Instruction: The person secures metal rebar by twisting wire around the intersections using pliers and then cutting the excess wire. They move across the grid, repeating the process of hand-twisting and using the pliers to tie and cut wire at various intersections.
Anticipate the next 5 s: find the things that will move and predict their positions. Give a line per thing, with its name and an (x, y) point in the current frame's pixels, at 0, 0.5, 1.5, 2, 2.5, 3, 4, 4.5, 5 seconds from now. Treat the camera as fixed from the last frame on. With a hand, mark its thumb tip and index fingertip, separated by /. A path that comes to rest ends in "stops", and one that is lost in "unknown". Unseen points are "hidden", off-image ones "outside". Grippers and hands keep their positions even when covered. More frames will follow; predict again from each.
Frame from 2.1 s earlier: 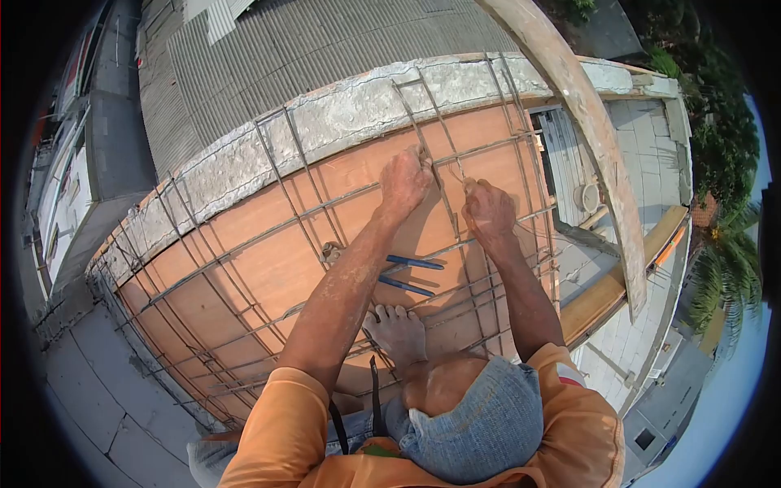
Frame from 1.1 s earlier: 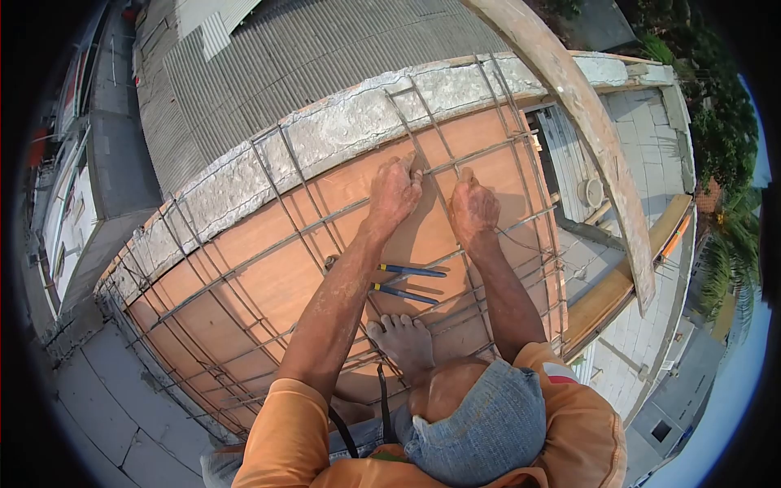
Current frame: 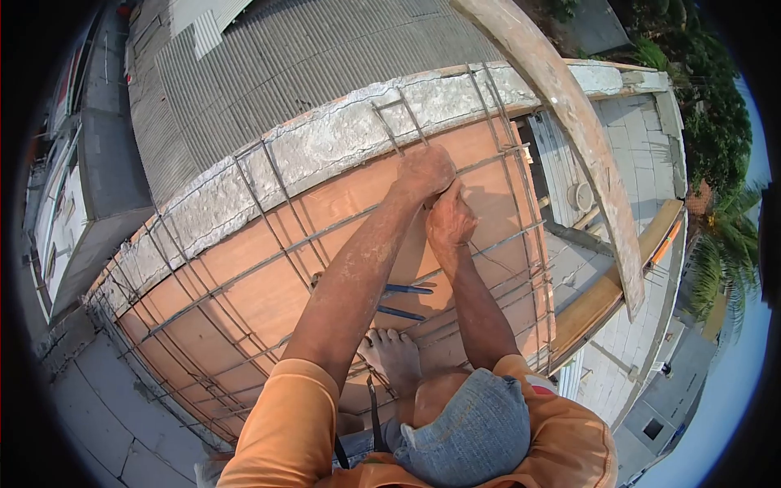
blue-handled pliers: (384, 296) (384, 296) (384, 296) (384, 296) (384, 296) (384, 296) (388, 289) (503, 230) (438, 242)
thin tie wire: (454, 179) (450, 183) (441, 190) (443, 186) (447, 183) (443, 185) (452, 182) stops
left hand: (442, 163)/(436, 164) (449, 162)/(448, 160) (436, 173)/(441, 169) (433, 185)/(440, 176) (433, 183)/(439, 176) (431, 183)/(436, 177) (440, 176)/(440, 170) (435, 179)/(438, 175) (442, 176)/(442, 171)
right hand: (436, 201)/(450, 187) (426, 196)/(454, 186) (438, 184)/(439, 193) (453, 182)/(447, 185) (464, 193)/(465, 184) (453, 193)/(456, 200) (392, 320)/(388, 301) (481, 278)/(488, 272) (429, 262)/(434, 257)

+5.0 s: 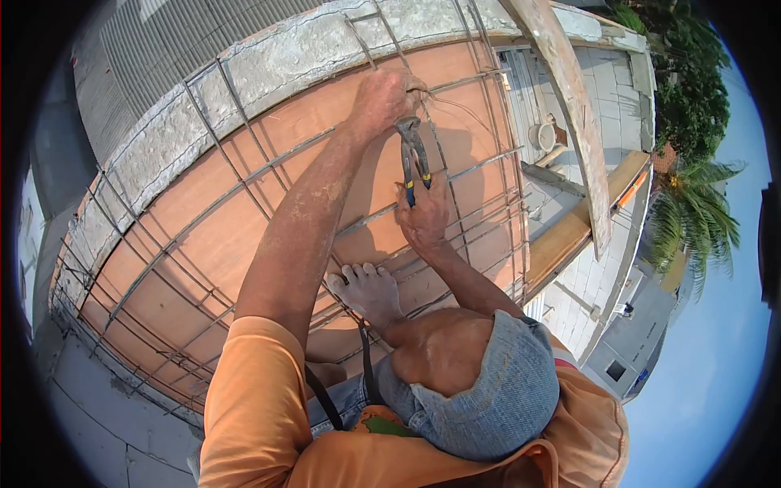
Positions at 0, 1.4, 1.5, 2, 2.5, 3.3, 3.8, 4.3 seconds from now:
blue-handled pliers: (412, 165) (481, 113) (481, 112) (472, 123) (469, 148) (468, 146) (458, 152) (458, 149)
left hand: (423, 90)/(421, 85) (414, 92)/(416, 88) (415, 91)/(417, 87) (411, 94)/(412, 93) (430, 94)/(442, 121) (469, 104)/(469, 112) (456, 94)/(468, 100) (452, 93)/(460, 106)
right hand: (408, 184)/(412, 178) (497, 129)/(500, 112) (496, 130)/(501, 111) (498, 147)/(495, 131) (470, 144)/(464, 149) (474, 189)/(496, 158) (471, 164)/(458, 187) (460, 188)/(461, 192)

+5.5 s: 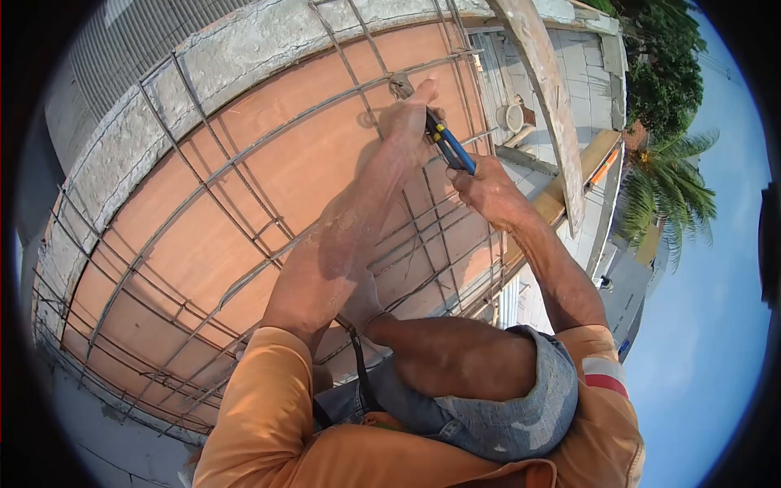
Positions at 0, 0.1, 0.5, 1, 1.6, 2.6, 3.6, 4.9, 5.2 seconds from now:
blue-handled pliers: (437, 131) (433, 133) (435, 131) (445, 145) (431, 155) (430, 138) (83, 402) outside outside
thin tie wire: hidden hidden hidden hidden hidden hidden (408, 209) (305, 425) hidden
left hand: (431, 76)/(437, 94) (419, 71)/(433, 90) (432, 89)/(435, 92) (438, 87)/(441, 96) (408, 92)/(426, 106) (424, 89)/(428, 110) unknown
right hand: (453, 170)/(457, 168) (447, 173)/(437, 181) (428, 185)/(458, 145) (442, 169)/(421, 176) (441, 173)/(414, 182) (449, 188)/(430, 190) (404, 201)/(404, 212) (283, 425)/(287, 392) unknown

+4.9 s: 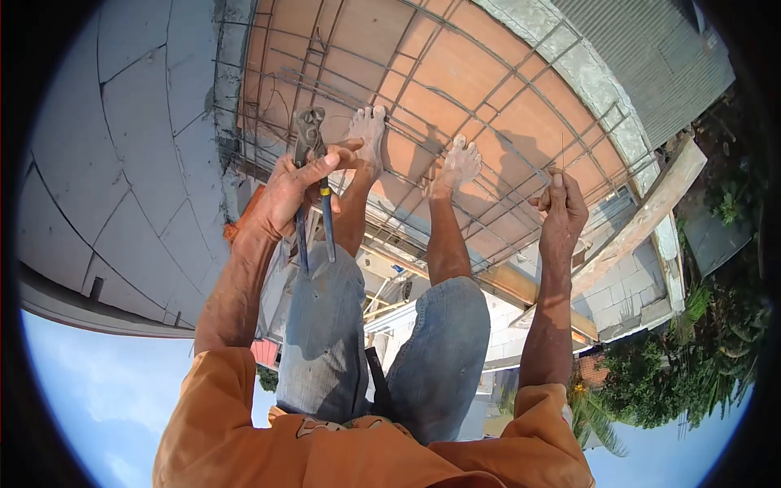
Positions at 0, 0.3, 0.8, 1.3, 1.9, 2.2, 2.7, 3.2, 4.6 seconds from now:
blue-handled pliers: (312, 183) (397, 266) (246, 288) (271, 244) (325, 212) (321, 200) (324, 200) (330, 198) (345, 187)
thin tie wire: (537, 178) (479, 193) (507, 211) hidden hidden hidden hidden hidden hidden
long steel rebar rod: (409, 132) (409, 132) (409, 132) (409, 132) (409, 132) (409, 132) (419, 122) (428, 98) (466, 145)
left hand: (334, 151)/(346, 163) (430, 229)/(437, 228) (240, 243)/(254, 249) (265, 195)/(279, 197) (319, 170)/(329, 171) (320, 163)/(328, 168) (324, 168)/(330, 172) (333, 162)/(340, 167) (352, 149)/(359, 150)
right hand: (557, 175)/(545, 170) (498, 187)/(480, 179) (520, 181)/(514, 166) (522, 233)/(517, 234) (449, 165)/(452, 155) (416, 141)/(415, 131) (422, 140)/(420, 126) (444, 124)/(437, 105) (458, 147)/(462, 131)

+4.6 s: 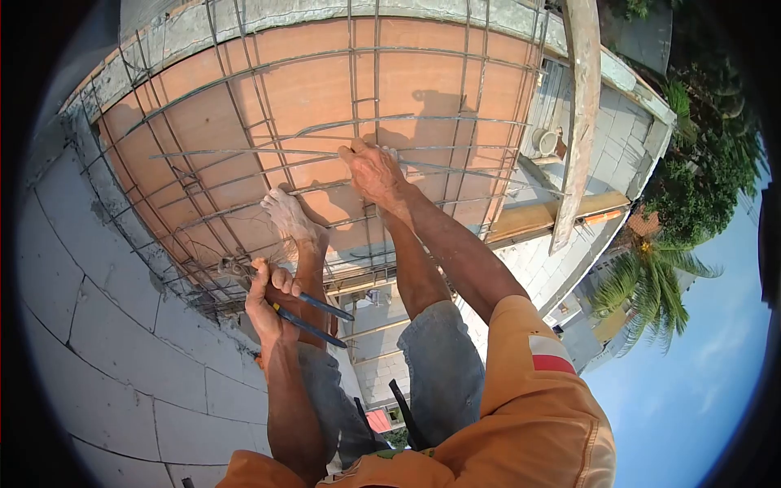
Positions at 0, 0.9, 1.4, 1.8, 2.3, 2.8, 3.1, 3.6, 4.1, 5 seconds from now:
blue-handled pliers: (281, 299) (268, 298) (265, 307) (263, 306) (270, 297) (280, 291) (295, 286) (296, 281) (299, 274) (288, 262)
long steel rebar rod: (366, 156) (330, 114) (306, 109) (297, 112) (313, 106) (316, 109) (320, 127) (354, 109) (408, 117) (381, 148)
left hand: (259, 262)/(266, 257) (249, 266)/(256, 266) (240, 271)/(244, 266) (239, 272)/(244, 267) (243, 264)/(251, 255) (252, 256)/(260, 252) (270, 248)/(281, 245) (273, 238)/(287, 236) (280, 230)/(292, 233) (274, 217)/(282, 217)
right hand: (357, 167)/(347, 150) (351, 115)/(336, 110) (344, 104)/(328, 99) (331, 112)/(320, 107) (322, 107)/(312, 103) (304, 113)/(306, 111) (312, 133)/(308, 126) (377, 123)/(372, 110) (495, 118)/(499, 109) (506, 132)/(507, 133)

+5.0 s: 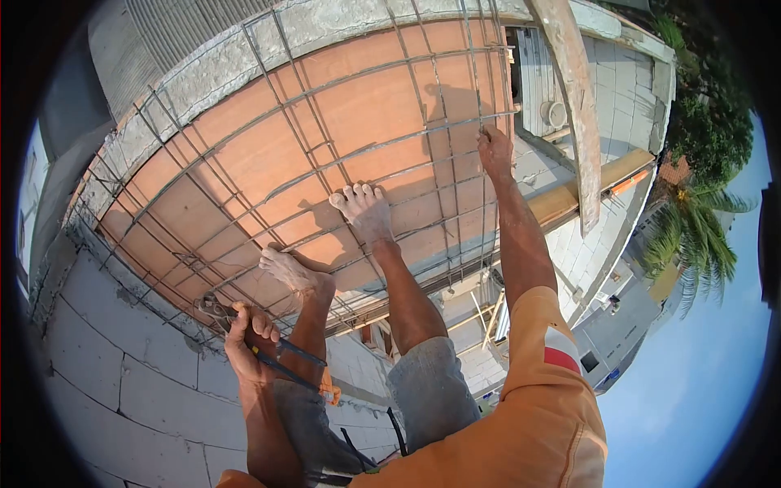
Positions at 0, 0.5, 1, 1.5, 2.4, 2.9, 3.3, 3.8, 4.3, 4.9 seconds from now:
blue-handled pliers: (257, 340) (250, 335) (261, 332) (264, 330) (264, 329) (264, 326) stops
long steel rebar rod: (360, 183) (354, 187) (361, 184) (360, 219) stops
left hand: (236, 305)/(245, 301) (230, 302)/(237, 301) (241, 300)/(249, 295) (244, 295)/(253, 292) (246, 295)/(255, 293) (246, 292)/(252, 289) (251, 289)/(254, 286) (250, 293)/(256, 290) (240, 295)/(248, 294) (245, 295)/(250, 294)
right hand: (481, 130)/(483, 132) (475, 146)/(477, 144) (474, 158)/(476, 146) (472, 184)/(474, 171) (474, 178)/(474, 170) (478, 179)/(481, 171) (476, 180)/(476, 170) (468, 175)/(473, 175) stops

